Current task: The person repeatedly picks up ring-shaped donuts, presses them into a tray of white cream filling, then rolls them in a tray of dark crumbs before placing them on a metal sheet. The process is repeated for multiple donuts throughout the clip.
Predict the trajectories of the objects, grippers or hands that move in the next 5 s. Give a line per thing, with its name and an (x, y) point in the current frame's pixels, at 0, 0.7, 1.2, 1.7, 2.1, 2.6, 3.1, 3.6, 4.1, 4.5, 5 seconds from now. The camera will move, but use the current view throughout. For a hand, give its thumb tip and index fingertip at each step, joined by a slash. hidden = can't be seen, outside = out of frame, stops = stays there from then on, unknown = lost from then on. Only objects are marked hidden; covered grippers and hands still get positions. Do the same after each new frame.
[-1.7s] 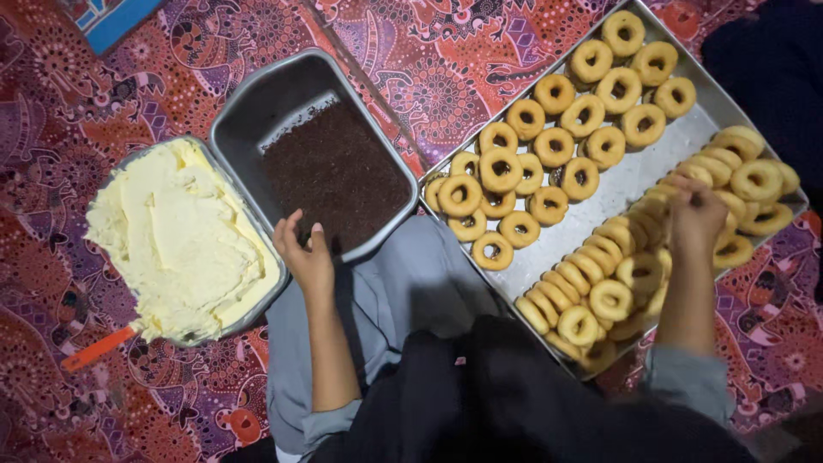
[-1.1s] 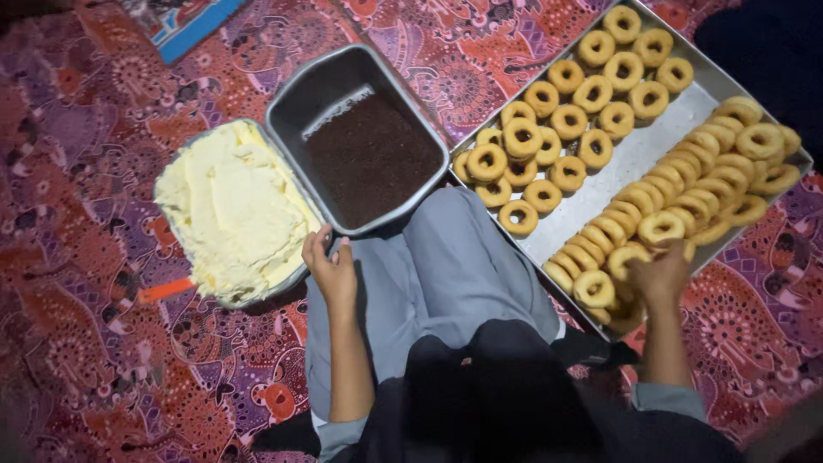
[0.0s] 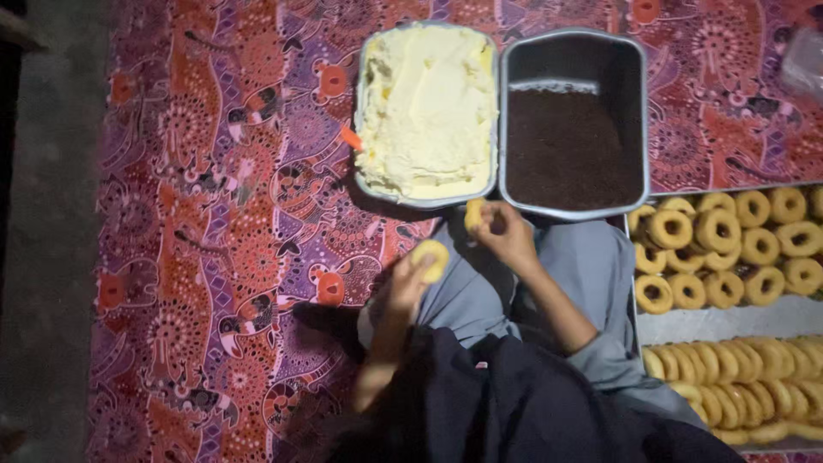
golden ring donut: (430, 261) (389, 223) (389, 218) (409, 209) (524, 186) (547, 177) (611, 182) (730, 236) hidden hidden hidden
golden ring donut: (476, 216) (407, 177) (385, 207) (443, 190) (569, 182) (591, 163) (623, 176) (738, 229) (743, 234) stops
golden ring donut: hidden hidden hidden hidden hidden hidden hidden hidden hidden (637, 324) (445, 245)
golden ring donut: hidden hidden hidden hidden hidden hidden hidden hidden hidden (656, 324) (465, 250)
left hand: (429, 258)/(438, 252) (362, 222)/(387, 207) (371, 219)/(386, 202) (392, 213)/(405, 197) (520, 188)/(521, 185) (534, 174)/(545, 173) (559, 181)/(558, 175) (537, 166)/(546, 161) (553, 176)/(536, 155) (570, 258)/(572, 253) (426, 222)/(460, 212)
right hand: (480, 227)/(489, 214) (411, 194)/(407, 178) (406, 212)/(398, 196) (444, 221)/(438, 206) (562, 178)/(567, 175) (597, 180)/(601, 163) (640, 181)/(637, 174) (741, 231)/(740, 238) (634, 370)/(667, 351) (629, 328)/(660, 313) (470, 233)/(473, 221)

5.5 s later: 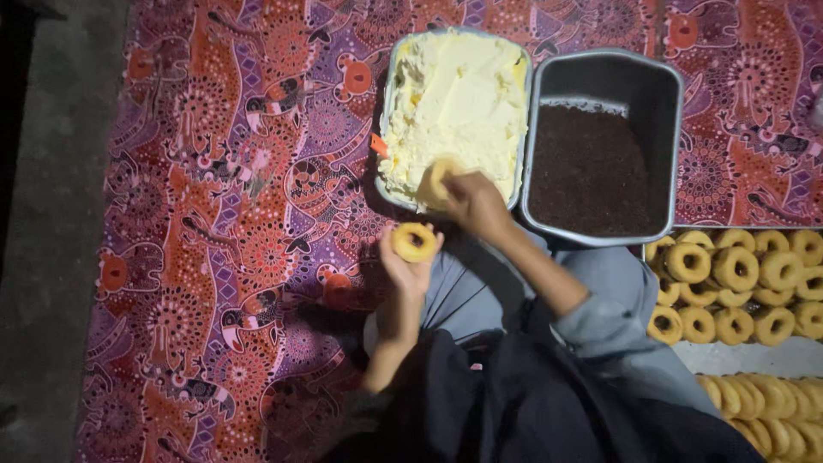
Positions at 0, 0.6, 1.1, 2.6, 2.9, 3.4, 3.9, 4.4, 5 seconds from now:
golden ring donut: (413, 242) (354, 240) (421, 225) (432, 235) (413, 216) (420, 217) (433, 207) (572, 196) (595, 190)
golden ring donut: (444, 183) (456, 160) (465, 157) (465, 157) (459, 157) (440, 184) (454, 197) (627, 184) (642, 179)
left hand: (384, 231)/(406, 224) (331, 242)/(343, 226) (397, 228)/(416, 214) (401, 227)/(432, 216) (380, 215)/(412, 202) (394, 212)/(418, 196) (413, 206)/(427, 187) (573, 198)/(567, 195) (569, 183)/(584, 177)
right hand: (443, 195)/(444, 180) (461, 178)/(458, 159) (440, 228)/(440, 206) (449, 202)/(444, 197) (456, 179)/(451, 167) (447, 205)/(446, 186) (466, 220)/(460, 204) (606, 190)/(608, 188) (618, 208)/(627, 188)

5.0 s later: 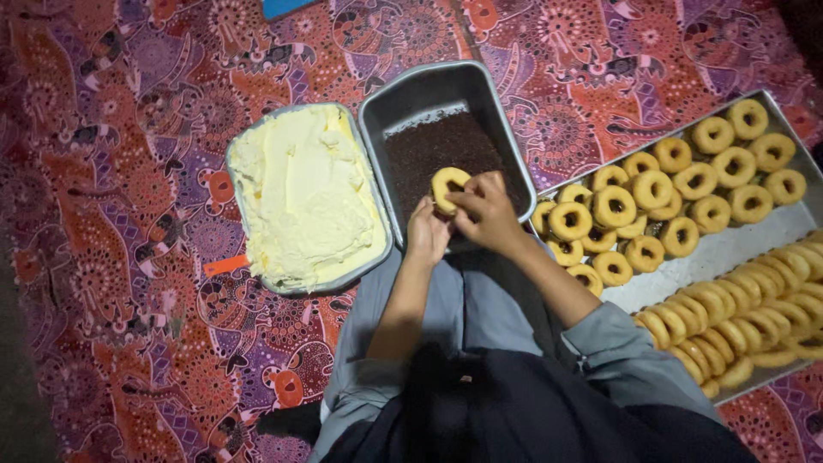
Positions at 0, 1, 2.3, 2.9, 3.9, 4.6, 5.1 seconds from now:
golden ring donut: (446, 199) (680, 178) hidden hidden hidden hidden hidden
golden ring donut: (451, 188) (685, 170) (668, 191) stops
golden ring donut: hidden hidden (410, 307) (301, 315) (309, 303) (435, 211) (436, 211)
golden ring donut: hidden hidden (426, 296) (304, 266) (284, 283) (464, 188) (439, 199)
left hand: (431, 199)/(442, 187) (455, 207)/(449, 197) (382, 296)/(412, 286) (276, 324)/(296, 296) (284, 314)/(299, 289) (435, 220)/(431, 211) (425, 208)/(437, 198)
right hand: (465, 210)/(458, 193) (690, 163)/(689, 171) (412, 325)/(426, 293) (313, 267)/(310, 253) (308, 281)/(296, 266) (474, 189)/(470, 180) (451, 196)/(461, 174)

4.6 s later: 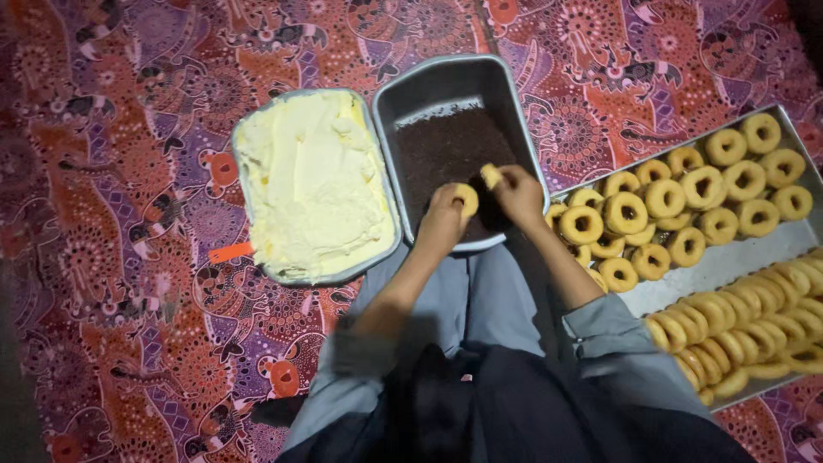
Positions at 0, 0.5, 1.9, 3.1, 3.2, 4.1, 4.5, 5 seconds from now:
golden ring donut: (492, 177) (467, 187) (737, 168) stops
golden ring donut: hidden hidden hidden (321, 294) (321, 298) (326, 284) (438, 180) (446, 176)
golden ring donut: hidden hidden hidden (304, 285) (302, 285) (318, 259) (474, 176) (454, 165)
left hand: (462, 209)/(458, 200) (451, 196)/(464, 187) (472, 227)/(459, 201) (294, 296)/(314, 274) (293, 296)/(313, 273) (310, 296)/(316, 269) (435, 190)/(428, 187) (439, 185)/(446, 173)
right hand: (504, 179)/(500, 170) (488, 185)/(500, 163) (646, 333)/(666, 318) (320, 289)/(311, 278) (321, 297)/(312, 289) (339, 272)/(328, 257) (480, 186)/(477, 177) (459, 190)/(458, 167)

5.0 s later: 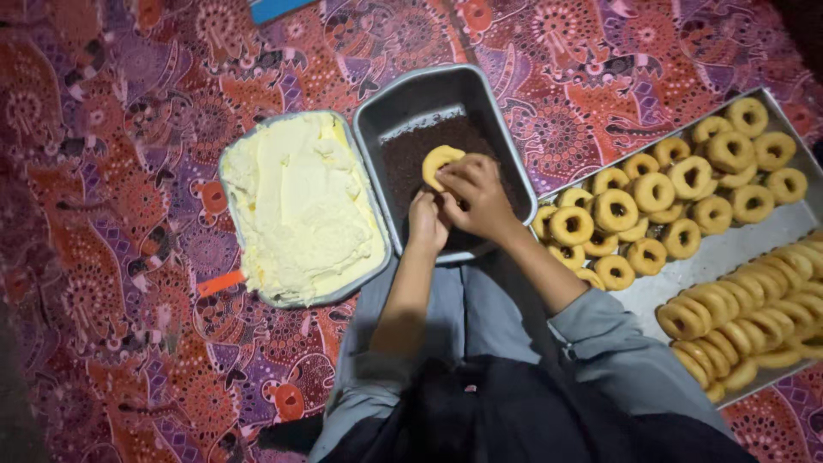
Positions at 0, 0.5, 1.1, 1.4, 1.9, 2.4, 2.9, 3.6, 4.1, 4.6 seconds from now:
golden ring donut: (440, 179) (696, 157) (759, 134) hidden hidden hidden hidden hidden hidden hidden
golden ring donut: (444, 167) (708, 148) (770, 124) (781, 129) stops
golden ring donut: (621, 328) (621, 328) (621, 328) (621, 328) (648, 318) (570, 327) (350, 354) (313, 321) (315, 320) (411, 254)
golden ring donut: hidden hidden hidden (695, 309) (676, 317) (579, 321) (347, 354) (303, 265) (295, 314) (456, 226)
left hand: (434, 188)/(440, 175) (444, 198)/(452, 187) (454, 183)/(437, 164) (451, 201)/(438, 182) (459, 273)/(445, 254) (474, 332)/(476, 313) (332, 343)/(337, 319) (288, 330)/(305, 305) (290, 328)/(306, 302) (400, 256)/(407, 247)
right hand: (451, 191)/(448, 169) (710, 156)/(703, 152) (774, 128)/(786, 137) (714, 259)/(741, 244) (640, 316)/(661, 323) (556, 340)/(582, 314) (357, 353)/(355, 341) (309, 298)/(299, 288) (318, 311)/(307, 302) (449, 230)/(450, 221)

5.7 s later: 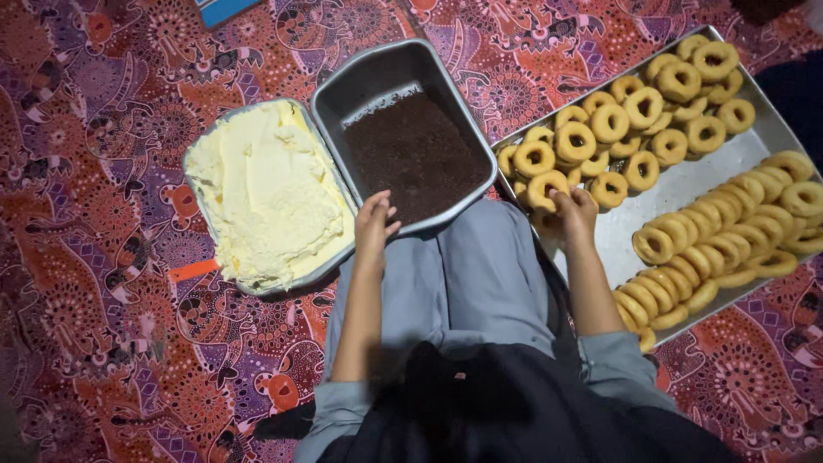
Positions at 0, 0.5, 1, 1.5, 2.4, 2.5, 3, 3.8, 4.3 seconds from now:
golden ring donut: (652, 246) (647, 239) (465, 270) (296, 290) (306, 281) (301, 286) (304, 271) (315, 256) (367, 232)
golden ring donut: (670, 233) (660, 228) (466, 248) (296, 275) (287, 249) (275, 281) (343, 235) (348, 239) (367, 207)
left hand: (385, 201)/(391, 193) (382, 212)/(384, 202) (433, 244)/(448, 234) (278, 301)/(281, 289) (273, 299)/(284, 273) (272, 300)/(282, 273) (282, 286)/(282, 261) (287, 280)/(298, 253) (347, 238)/(354, 219)
right hand: (548, 191)/(553, 189) (642, 221)/(662, 208) (459, 267)/(461, 244) (302, 269)/(296, 259) (300, 281)/(285, 273) (291, 282)/(275, 273) (345, 253)/(325, 236) (356, 260)/(307, 259) (381, 221)/(373, 208)

